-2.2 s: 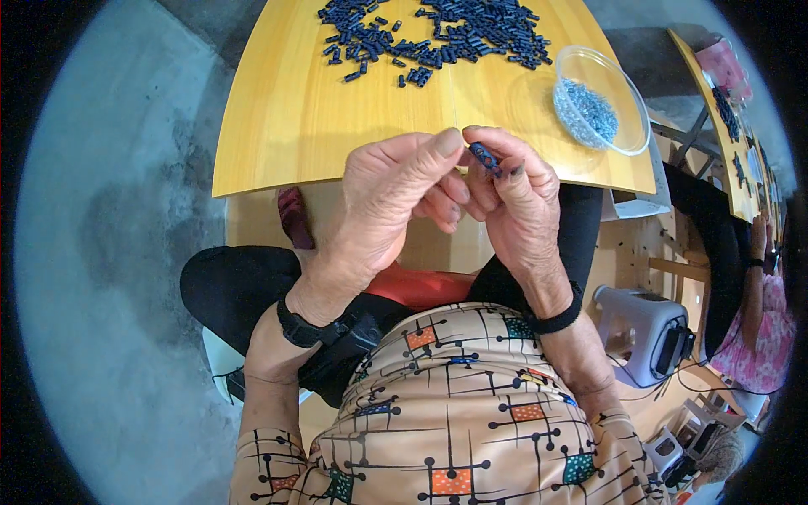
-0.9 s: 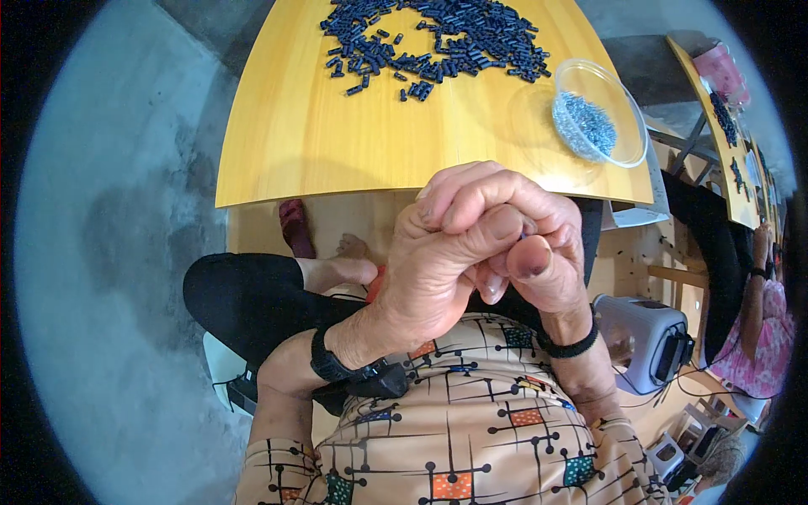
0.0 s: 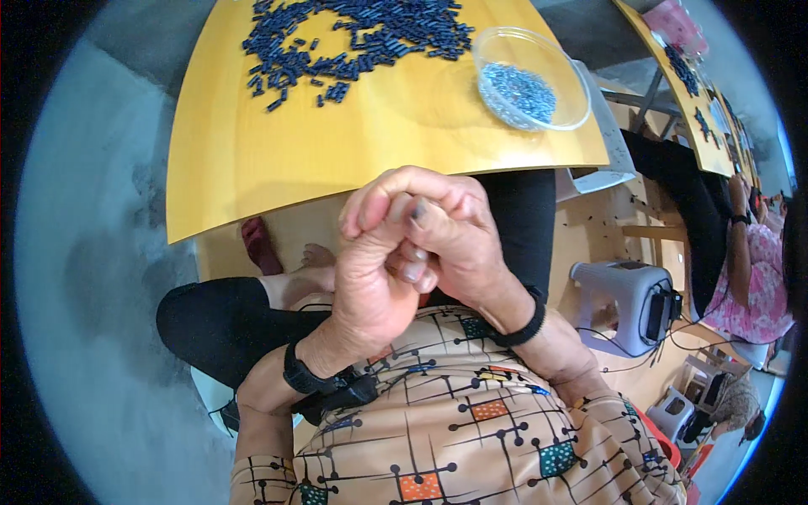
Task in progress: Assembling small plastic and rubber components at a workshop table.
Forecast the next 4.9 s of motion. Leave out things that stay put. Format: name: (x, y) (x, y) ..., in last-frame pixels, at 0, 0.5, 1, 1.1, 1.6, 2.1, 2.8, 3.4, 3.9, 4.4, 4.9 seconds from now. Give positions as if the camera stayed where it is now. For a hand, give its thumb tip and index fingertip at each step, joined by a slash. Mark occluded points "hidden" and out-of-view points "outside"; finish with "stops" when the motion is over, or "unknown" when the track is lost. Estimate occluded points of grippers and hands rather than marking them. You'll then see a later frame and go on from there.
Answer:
dark blue plastic cord lock: (557, 198) (601, 190) hidden hidden hidden hidden hidden hidden hidden hidden hidden
dark blue plastic barrel: hidden hidden hidden hidden hidden hidden hidden (402, 129) (382, 117) (419, 114) (468, 100)
small metal spring: hidden hidden hidden hidden hidden hidden hidden hidden (519, 70) (524, 59) (541, 72)
left hand: (390, 197)/(411, 226) (460, 225)/(471, 231) (308, 105)/(307, 95) (309, 104)/(307, 93) (320, 105)/(317, 94) (329, 97)/(328, 84) (335, 89)/(337, 78) (398, 135)/(407, 121) (375, 123)/(386, 108) (414, 124)/(421, 105) (470, 111)/(473, 93)
right hand: (412, 207)/(372, 224) (585, 200)/(566, 160) (629, 140)/(631, 133) (644, 141)/(645, 129) (434, 128)/(423, 108) (398, 133)/(394, 109) (553, 120)/(547, 102) (514, 93)/(510, 85) (529, 73)/(523, 72) (531, 65)/(526, 61) (556, 75)/(552, 70)

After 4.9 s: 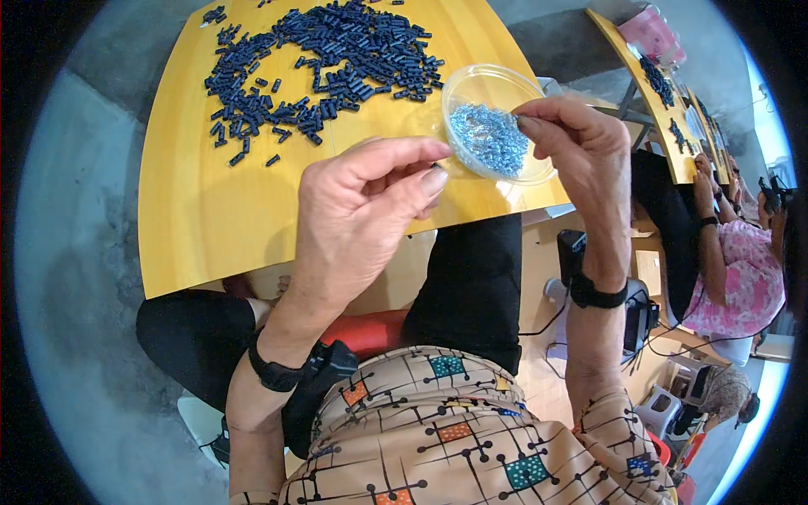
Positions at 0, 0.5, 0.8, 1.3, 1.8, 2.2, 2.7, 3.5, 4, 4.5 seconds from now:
dark blue plastic barrel: (436, 165) hidden hidden hidden hidden hidden hidden (408, 169) (365, 192) (348, 212)
small metal spring: (515, 119) (514, 141) (517, 144) (517, 145) (523, 125) (523, 118) (527, 118) (453, 167) (408, 191) (374, 216)
left hand: (438, 178)/(442, 155) (494, 152)/(492, 138) (501, 155)/(499, 146) (507, 153)/(508, 151) (510, 130)/(511, 129) (491, 112)/(491, 111) (490, 125)/(495, 131) (385, 158)/(405, 148) (340, 186)/(363, 180) (324, 208)/(342, 190)
right hand: (531, 122)/(527, 116) (535, 145)/(537, 136) (531, 155)/(534, 142) (528, 149)/(520, 140) (536, 132)/(535, 122) (542, 120)/(545, 117) (540, 128)/(539, 111) (466, 162)/(440, 149) (422, 184)/(392, 174) (389, 206)/(360, 190)

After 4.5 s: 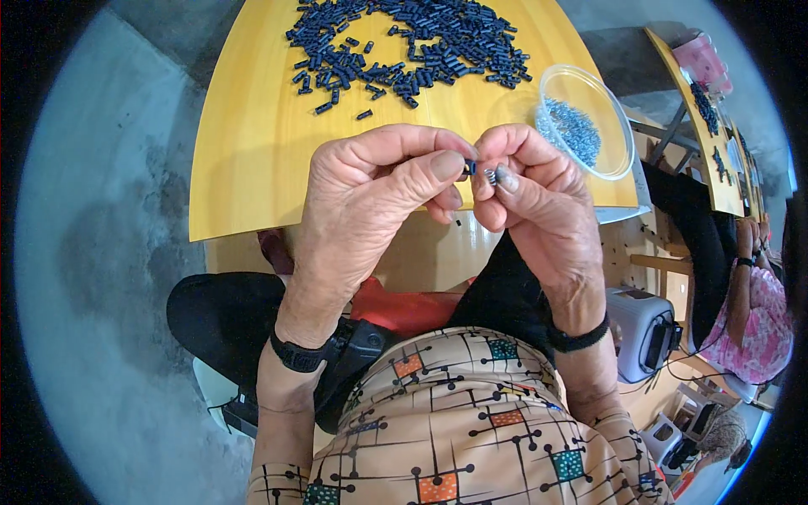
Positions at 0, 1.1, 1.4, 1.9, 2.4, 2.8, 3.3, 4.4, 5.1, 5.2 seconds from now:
dark blue plastic barrel: (468, 167) (454, 162) (469, 178) (472, 190) (441, 174) (413, 161) (407, 168) (297, 130) (368, 161) (367, 161)
small metal spring: (491, 175) (495, 165) (481, 179) (460, 172) (439, 165) (419, 160) hidden hidden hidden hidden
dark blue plastic plunger: (364, 115) (364, 115) (364, 115) (364, 115) (364, 115) (364, 115) (364, 115) (363, 116) (381, 164) (381, 164)
left hand: (450, 157)/(460, 146) (438, 152)/(448, 149) (454, 166)/(459, 163) (463, 175)/(465, 176) (466, 186)/(479, 183) (386, 148)/(410, 149) (386, 149)/(413, 153) (271, 134)/(292, 120) (338, 153)/(358, 140) (339, 154)/(359, 140)
right hand: (509, 168)/(480, 150) (507, 162)/(485, 142) (494, 170)/(474, 132) (482, 181)/(477, 141) (480, 191)/(460, 156) (433, 151)/(400, 125) (419, 170)/(396, 130) (380, 108)/(378, 103) (393, 161)/(385, 149) (392, 162)/(385, 150)

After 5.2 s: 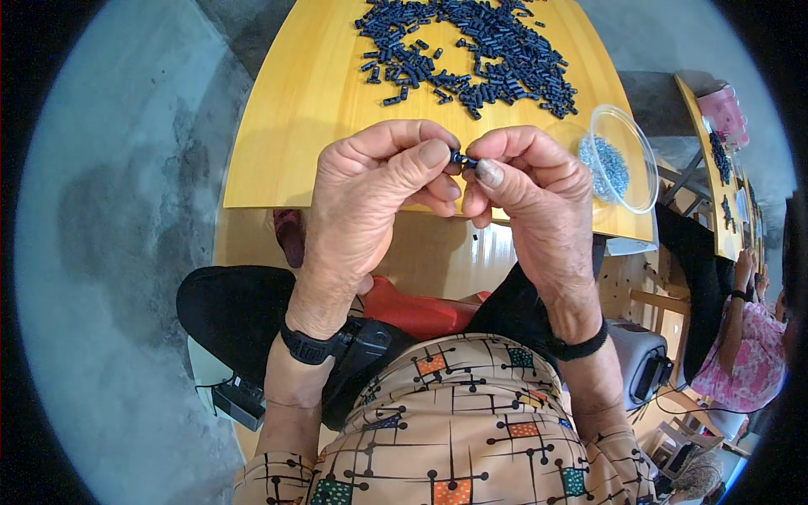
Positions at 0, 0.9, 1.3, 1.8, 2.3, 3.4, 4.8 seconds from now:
dark blue plastic barrel: (456, 158) (463, 168) (458, 168) (461, 173) (459, 166) (467, 183) (477, 193)
dark blue plastic plunger: (472, 163) (478, 173) (473, 174) (472, 179) (475, 175) (485, 191) (487, 198)
left hand: (433, 145)/(448, 137) (450, 170)/(455, 152) (450, 169)/(455, 142) (452, 174)/(458, 150) (448, 152)/(452, 136) (458, 168)/(455, 173) (466, 180)/(467, 194)
right hand: (482, 164)/(473, 151) (493, 169)/(480, 166) (495, 168)/(475, 168) (493, 170)/(473, 175) (497, 173)/(481, 175) (505, 184)/(488, 187) (499, 192)/(489, 200)

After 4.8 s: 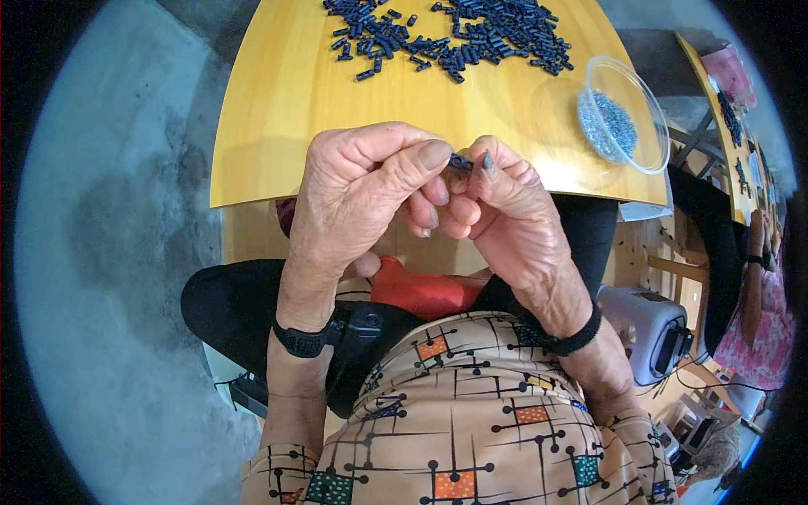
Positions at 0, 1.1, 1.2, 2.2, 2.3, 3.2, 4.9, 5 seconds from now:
dark blue plastic barrel: (458, 162) (460, 156) (462, 156) (505, 191) (507, 192) (480, 183) hidden hidden
left hand: (443, 148)/(448, 164) (444, 149)/(456, 180) (446, 149)/(458, 179) (490, 197)/(506, 209) (494, 198)/(512, 205) (456, 176)/(484, 187) (418, 77)/(419, 66) (417, 77)/(418, 67)
right hand: (483, 158)/(473, 168) (482, 190)/(443, 134) (487, 187)/(448, 132) (499, 284)/(463, 184) (503, 282)/(466, 187) (458, 217)/(445, 192) (697, 167)/(686, 161) (697, 166)/(686, 161)

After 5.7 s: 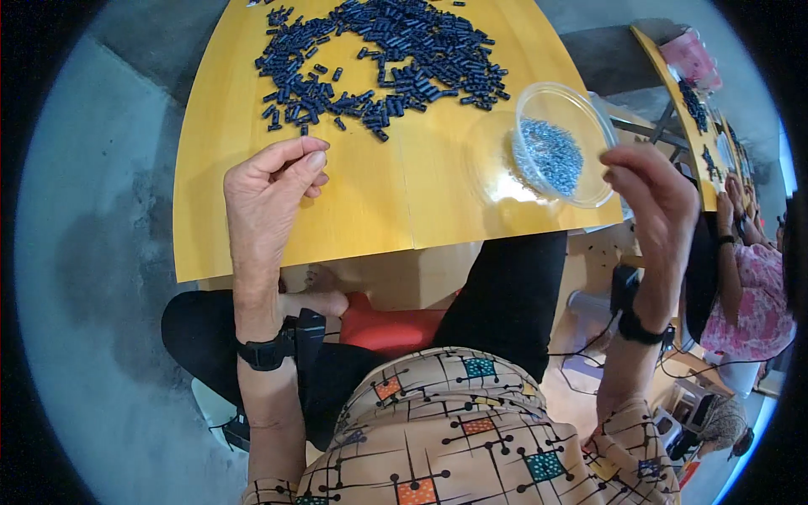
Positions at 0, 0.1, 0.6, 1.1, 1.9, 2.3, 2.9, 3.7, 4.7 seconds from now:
small dark blue plastic piece: hidden hidden hidden (345, 179) hidden hidden (377, 196) (382, 230) hidden
small metal spring: hidden hidden hidden hidden hidden hidden (562, 197) (431, 226) (442, 175)
left hand: (317, 154)/(322, 145) (328, 162)/(331, 150) (336, 164)/(348, 149) (330, 174)/(344, 160) (347, 179)/(355, 167) (362, 185)/(369, 174) (357, 190)/(378, 173) (359, 217)/(372, 199) (345, 126)/(347, 113)
right hand: (617, 172)/(614, 158) (586, 160)/(580, 140) (554, 152)/(554, 144) (571, 130)/(562, 125) (574, 140)/(573, 121) (548, 147)/(550, 143) (583, 177)/(548, 190) (452, 221)/(424, 212) (448, 178)/(445, 169)

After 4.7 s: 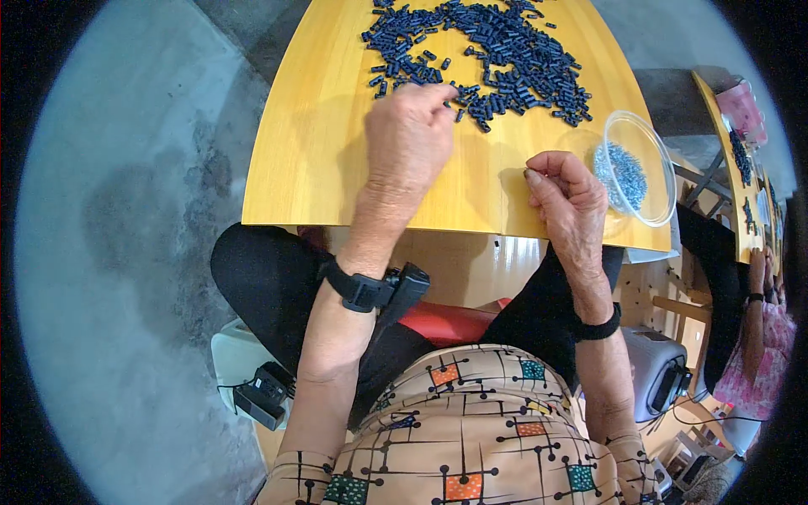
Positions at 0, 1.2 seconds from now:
left hand: (448, 111)/(451, 100) (466, 187)/(473, 163)

